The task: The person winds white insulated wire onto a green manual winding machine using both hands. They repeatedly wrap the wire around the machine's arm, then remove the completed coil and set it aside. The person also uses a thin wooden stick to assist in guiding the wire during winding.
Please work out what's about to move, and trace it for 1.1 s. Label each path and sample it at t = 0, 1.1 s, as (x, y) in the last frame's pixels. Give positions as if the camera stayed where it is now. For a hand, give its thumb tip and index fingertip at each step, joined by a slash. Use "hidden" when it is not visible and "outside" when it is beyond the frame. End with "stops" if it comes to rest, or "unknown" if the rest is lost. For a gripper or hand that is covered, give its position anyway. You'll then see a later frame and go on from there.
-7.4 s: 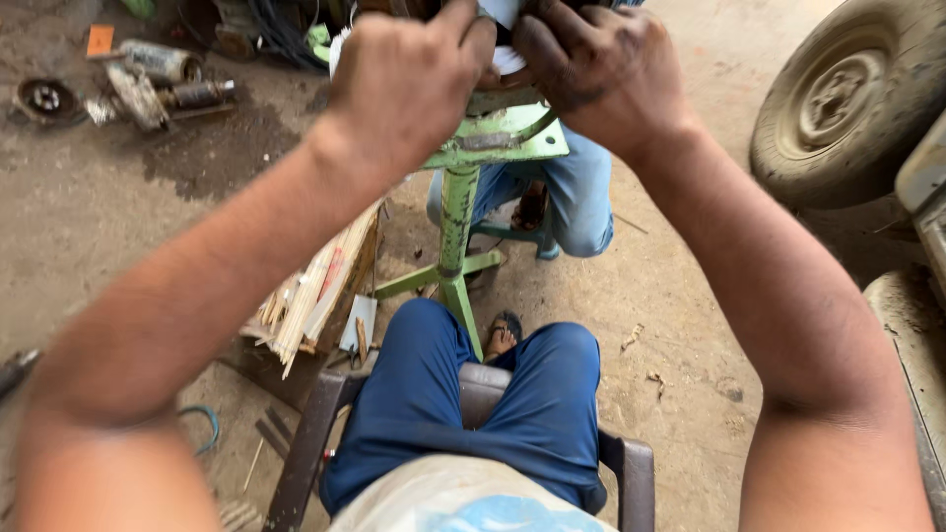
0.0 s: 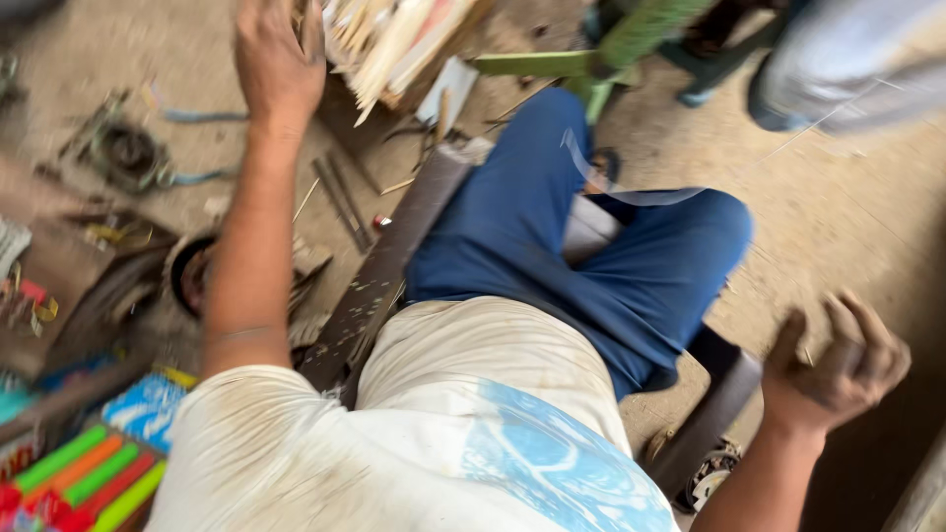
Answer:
left hand: (306, 33)/(289, 20) (289, 210)/(277, 206)
right hand: (805, 316)/(828, 308) (745, 350)/(749, 334)

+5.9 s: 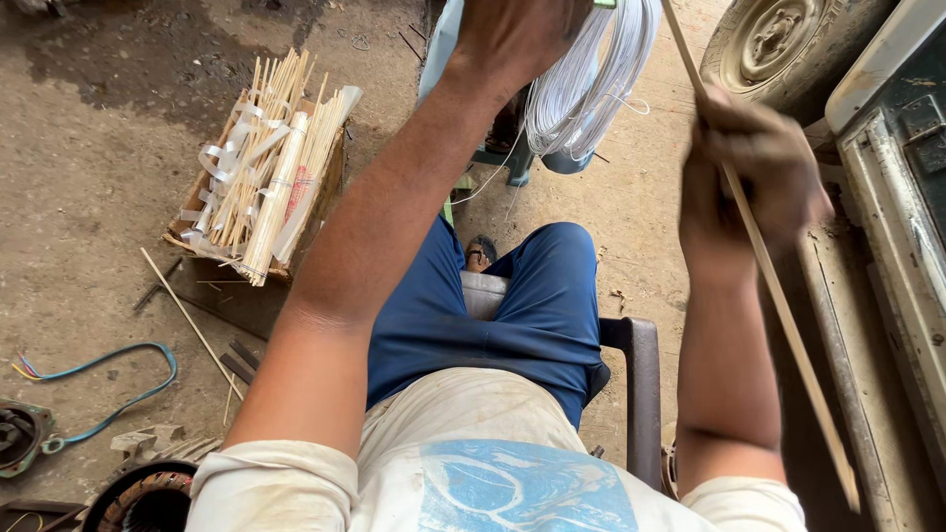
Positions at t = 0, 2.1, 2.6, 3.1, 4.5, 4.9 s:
thin wooden stick: (757, 244) hidden hidden (781, 223) (524, 358) (524, 358)
left hand: (570, 2)/outside outside/(579, 3) outside (562, 5)/outside unknown

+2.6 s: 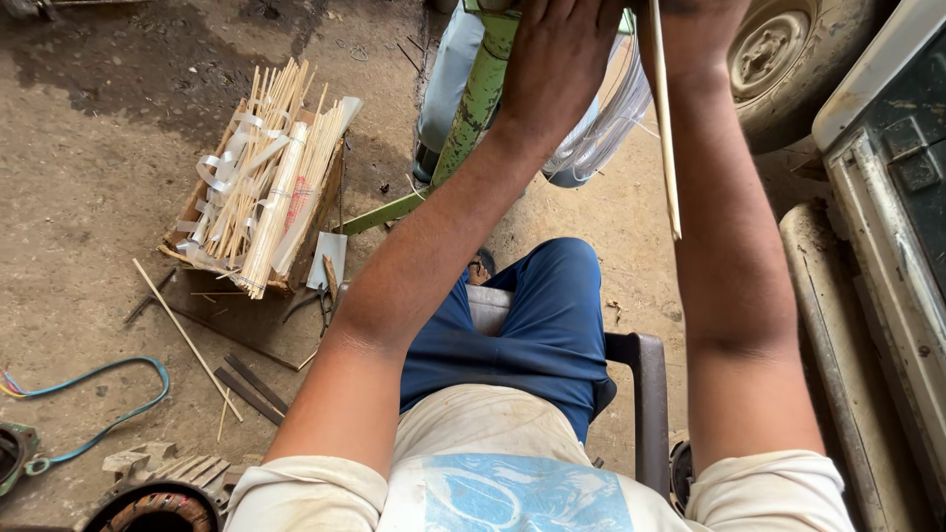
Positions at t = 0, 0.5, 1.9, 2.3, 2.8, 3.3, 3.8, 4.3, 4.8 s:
thin wooden stick: hidden (801, 256) (529, 378) stops
coil of white insulated wire: hidden hidden hidden hidden hidden (616, 117) (628, 113) (705, 109) (693, 278)

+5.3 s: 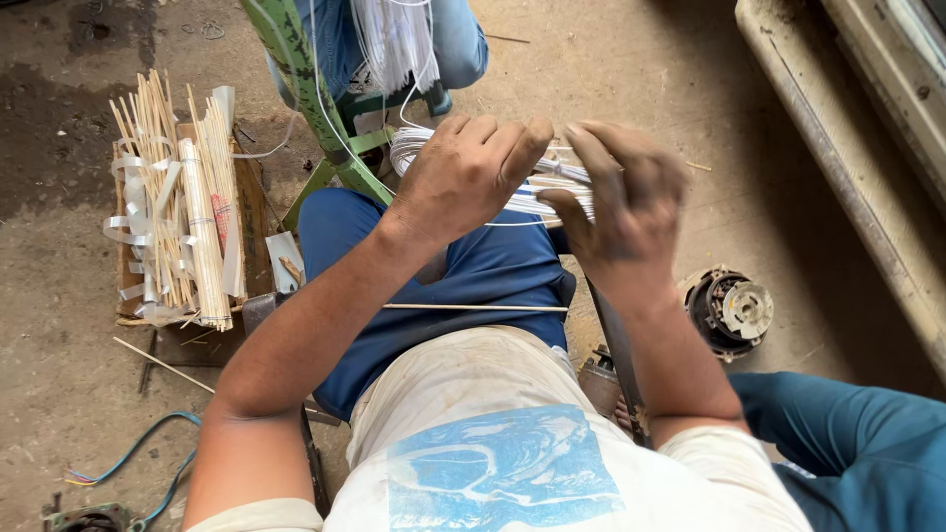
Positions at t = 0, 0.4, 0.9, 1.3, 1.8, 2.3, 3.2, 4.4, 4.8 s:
coil of white insulated wire: (517, 180) (487, 184) (479, 228) (573, 160) (459, 218) (371, 220) (328, 176) (325, 145) (298, 134)
left hand: (514, 149)/(528, 126) (487, 150)/(508, 128) (537, 232)/(527, 201) (547, 335)/(543, 293) (326, 230)/(386, 221) (296, 204)/(347, 220) (278, 178)/(324, 94) (233, 128)/(310, 50) (219, 138)/(259, 52)
right hand: (549, 193)/(580, 158) (572, 207)/(562, 207) (590, 253)/(561, 252) (713, 217)/(673, 220) (570, 221)/(548, 222) (304, 164)/(263, 105) (358, 96)/(334, 58) (390, 239)/(391, 194) (358, 237)/(354, 199)

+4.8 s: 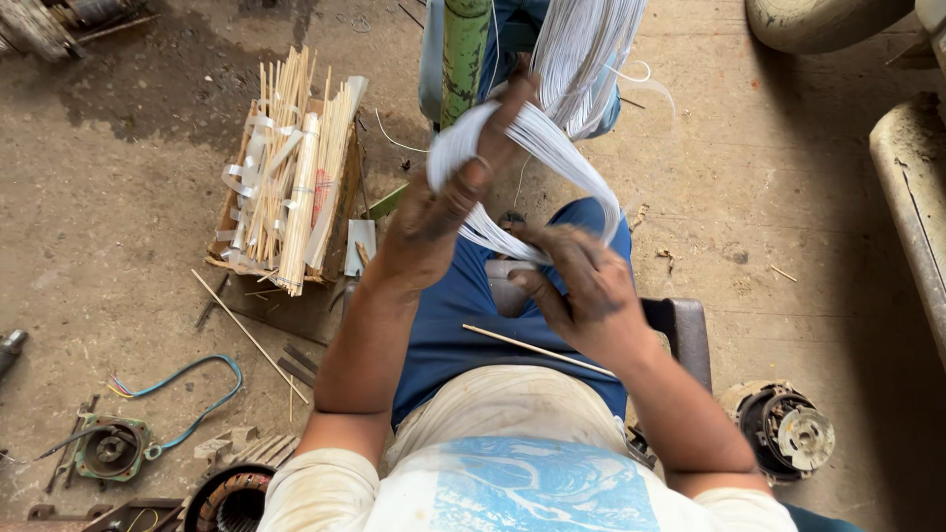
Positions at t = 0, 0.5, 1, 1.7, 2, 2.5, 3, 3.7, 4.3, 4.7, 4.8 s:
coil of white insulated wire: (523, 183) (499, 199) (494, 201) (509, 184) (504, 195) (506, 217) (511, 209) stops
left hand: (467, 173)/(507, 100) (460, 191)/(491, 125) (455, 194)/(482, 121) (501, 185)/(512, 115) (493, 192)/(507, 120) (498, 214)/(513, 139) (508, 208)/(520, 135) (511, 211)/(519, 139) (516, 210)/(529, 141) stops
right hand: (517, 281)/(524, 244) (375, 516)/(344, 467) unknown

